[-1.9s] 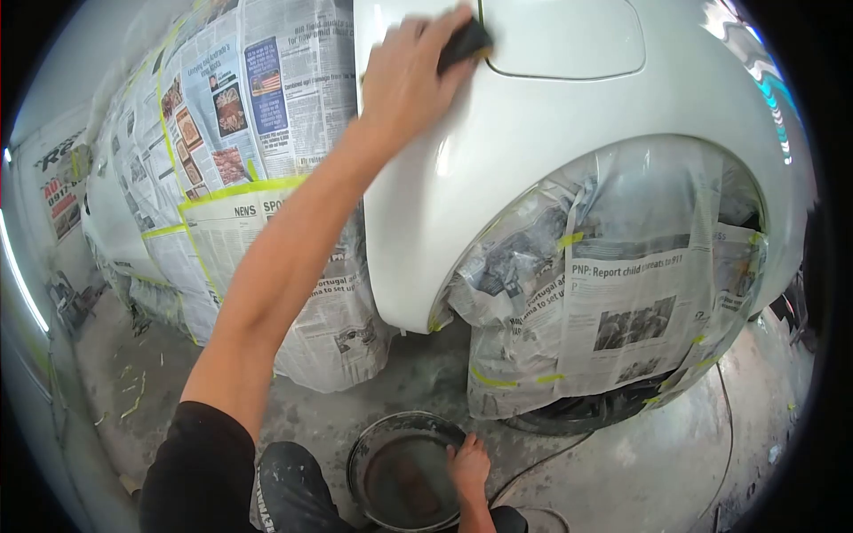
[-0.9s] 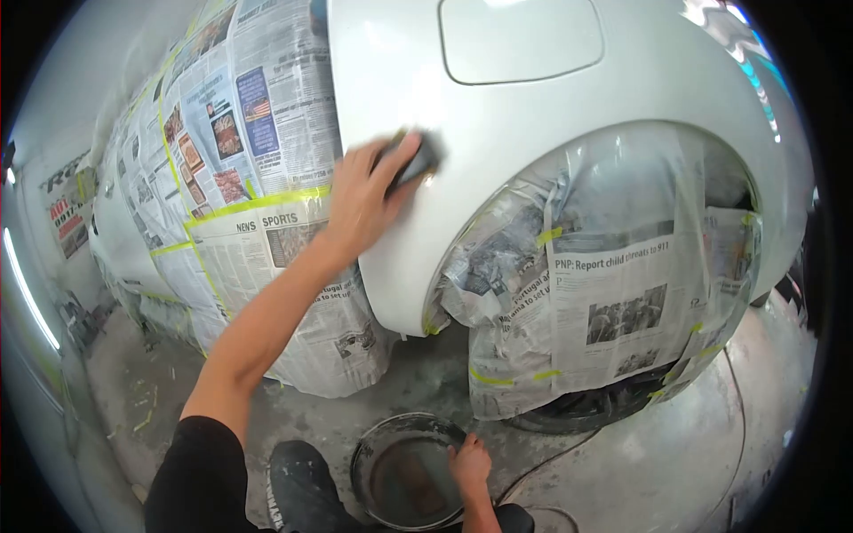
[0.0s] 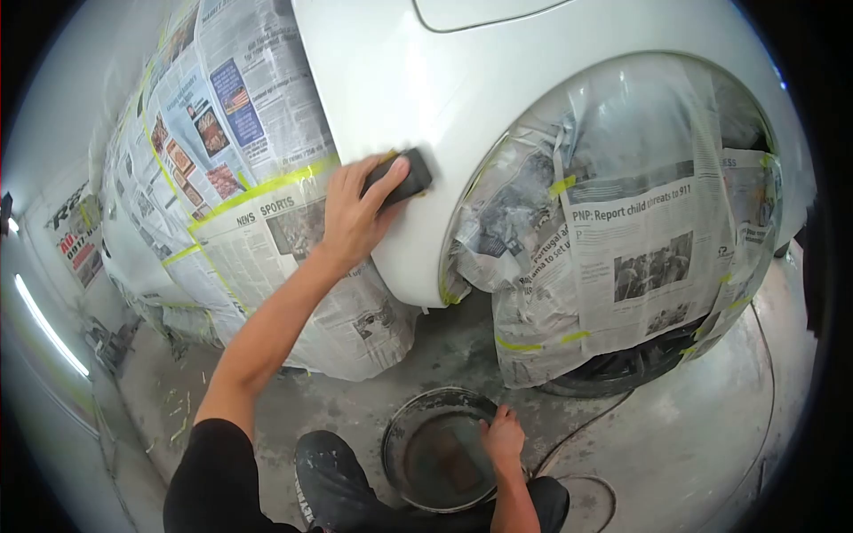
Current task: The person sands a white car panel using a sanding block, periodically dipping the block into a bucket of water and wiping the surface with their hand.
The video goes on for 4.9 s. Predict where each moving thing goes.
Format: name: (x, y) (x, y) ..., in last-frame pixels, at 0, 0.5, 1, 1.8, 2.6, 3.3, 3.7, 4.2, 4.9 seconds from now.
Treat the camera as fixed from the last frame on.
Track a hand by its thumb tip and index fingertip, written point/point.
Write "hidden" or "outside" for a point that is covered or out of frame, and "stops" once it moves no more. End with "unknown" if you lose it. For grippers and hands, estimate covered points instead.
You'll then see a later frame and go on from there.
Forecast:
black sanding block with yellow sandpaper: (391, 184) (404, 166) (399, 137) (376, 153) (370, 192) (354, 67) (371, 45) (397, 119) (438, 53)
left hand: (412, 186)/(422, 148) (424, 175)/(433, 133) (423, 156)/(408, 113) (401, 155)/(370, 114) (396, 183)/(363, 147) (387, 78)/(361, 32) (403, 67)/(382, 15) (415, 116)/(403, 64) (456, 86)/(477, 35)

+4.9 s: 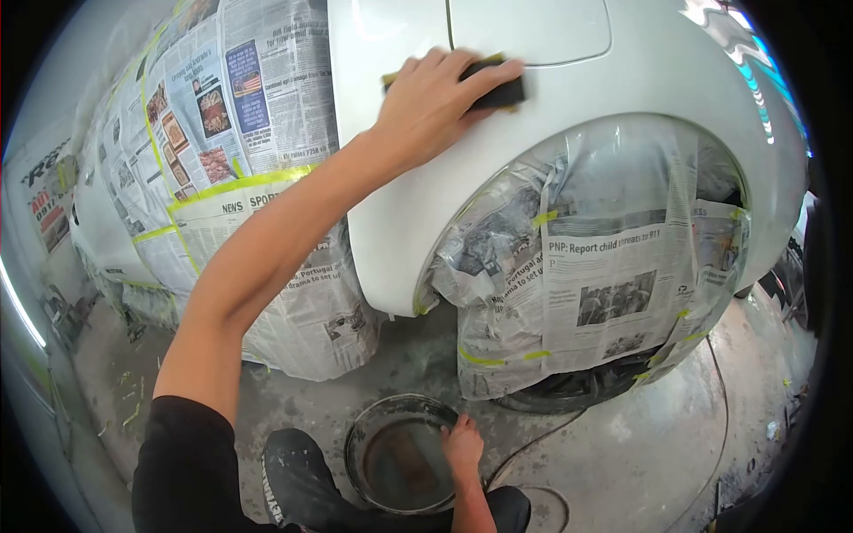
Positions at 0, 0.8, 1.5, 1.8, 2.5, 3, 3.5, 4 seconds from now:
black sanding block with yellow sandpaper: (467, 85) (419, 69) (406, 113) (403, 161) (437, 107) (393, 83) (380, 79) (385, 140)
left hand: (474, 118)/(506, 77) (431, 104)/(444, 55) (415, 135)/(436, 95) (422, 160)/(434, 114) (461, 115)/(466, 58) (421, 101)/(406, 50) (406, 103)/(394, 55) (411, 155)/(407, 109)

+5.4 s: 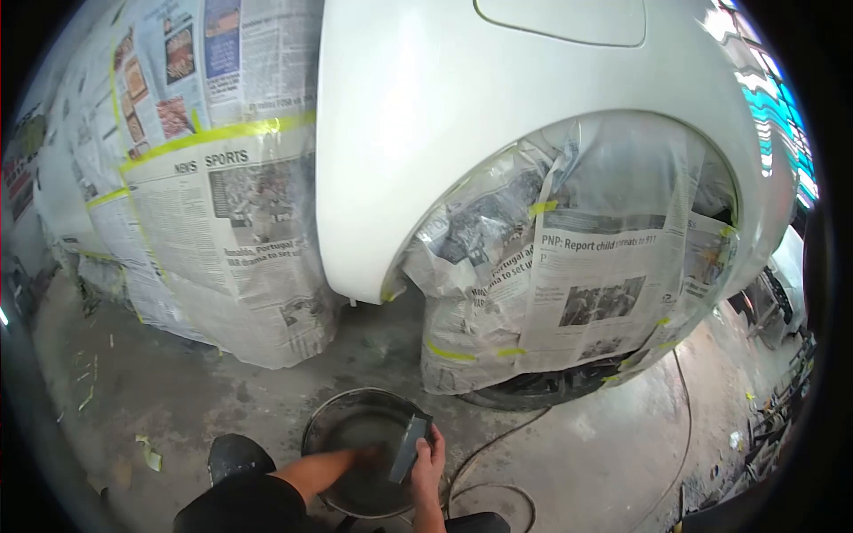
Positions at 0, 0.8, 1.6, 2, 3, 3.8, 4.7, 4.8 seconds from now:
black sanding block with yellow sandpaper: (409, 449) (356, 434) (380, 264) (330, 213) (327, 101) (361, 12) (336, 103) (326, 201)
round black water bucket: (367, 453) (372, 453) (378, 453) (377, 453) (379, 456) stops
left hand: (386, 447)/(376, 460) (429, 140)/(390, 56) (351, 400)/(346, 395) (354, 398)/(349, 396) (363, 411)/(356, 399) stops
right hand: (420, 441)/(429, 426) (352, 436)/(367, 420) (377, 288)/(376, 226) (346, 204)/(311, 178) (337, 120)/(296, 83) (360, 52)/(338, 5) (340, 135)/(312, 91) (343, 188)/(308, 153)

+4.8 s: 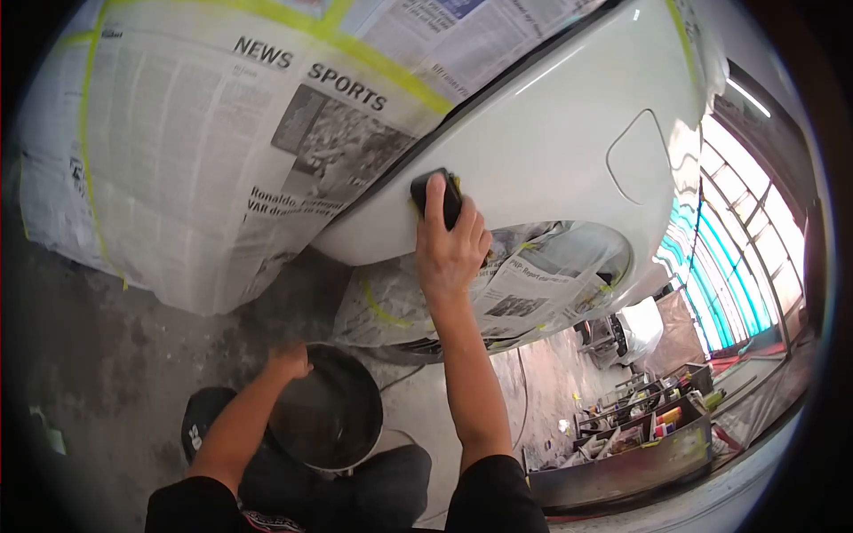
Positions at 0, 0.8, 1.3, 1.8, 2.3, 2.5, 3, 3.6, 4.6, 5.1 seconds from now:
black sanding block with yellow sandpaper: (444, 205) (435, 200) (471, 158) (426, 203) (459, 191) (444, 212) (442, 221) (462, 228) (448, 226) (544, 152)
right hand: (451, 195)/(462, 161) (434, 192)/(437, 157) (439, 168)/(465, 127) (423, 192)/(433, 160) (452, 195)/(458, 163) (439, 209)/(449, 183) (440, 224)/(433, 199) (449, 232)/(428, 208) (439, 229)/(420, 204) (515, 151)/(537, 123)

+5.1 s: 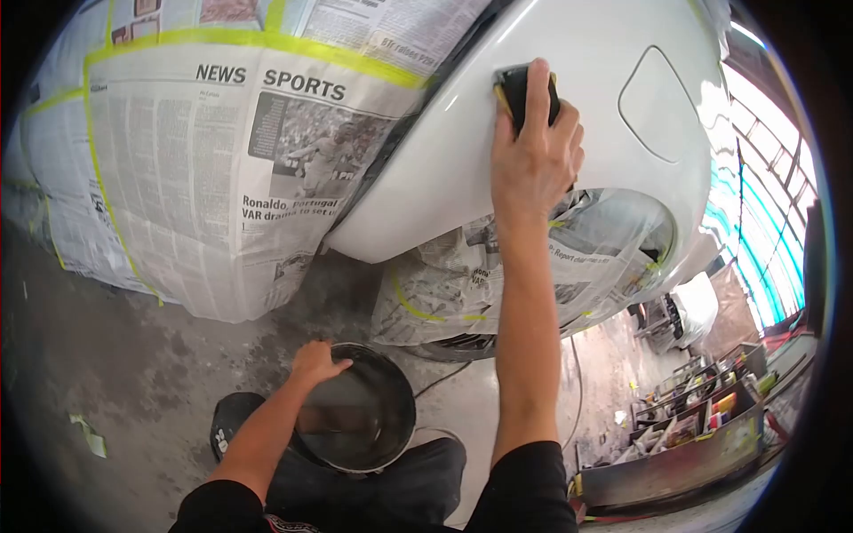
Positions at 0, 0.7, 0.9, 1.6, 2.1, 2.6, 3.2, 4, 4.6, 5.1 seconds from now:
black sanding block with yellow sandpaper: (532, 107) (497, 150) (524, 136) (611, 131) (574, 134) (640, 184) (622, 142) (489, 200) (583, 122) (509, 118)
right hand: (501, 113)/(514, 75) (484, 158)/(485, 120) (505, 131)/(529, 90) (586, 126)/(625, 105) (569, 136)/(622, 115) (613, 164)/(658, 149) (607, 154)/(635, 113) (494, 187)/(495, 153) (552, 120)/(574, 89) (489, 118)/(502, 77)

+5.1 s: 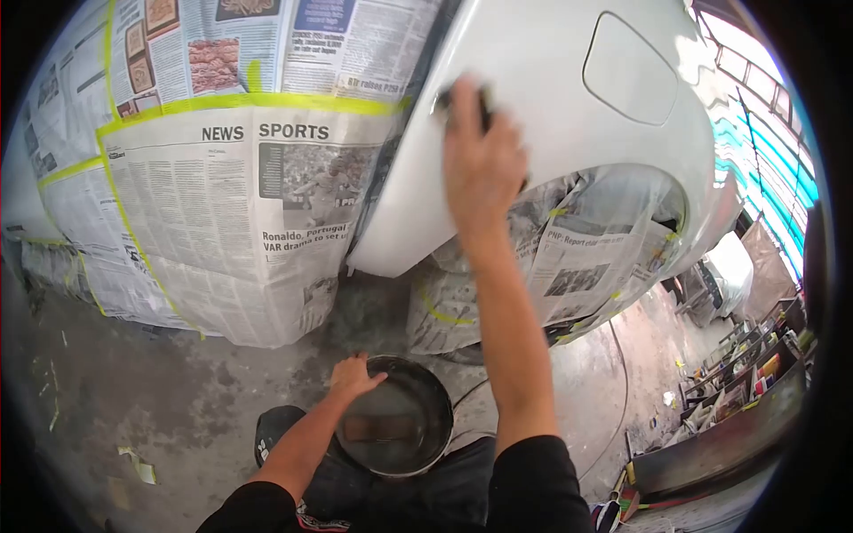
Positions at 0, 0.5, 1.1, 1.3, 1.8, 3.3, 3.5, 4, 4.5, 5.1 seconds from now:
black sanding block with yellow sandpaper: (473, 123) (445, 151) outside (520, 57) (486, 108) hidden (414, 375) (470, 255) (513, 105) (528, 103)
left hand: (385, 377)/(363, 360) (385, 377)/(364, 358) (384, 379)/(362, 361) (386, 378)/(365, 361) (388, 368)/(367, 350) (395, 420)/(395, 406) (406, 392)/(414, 368) (463, 277)/(501, 236) (499, 123)/(538, 88) (507, 119)/(552, 95)
right hand: (457, 127)/(456, 87) (446, 138)/(436, 101) outside (503, 41)/outside (467, 126)/(473, 68) (431, 393)/(443, 378) (430, 392)/(440, 382) stops

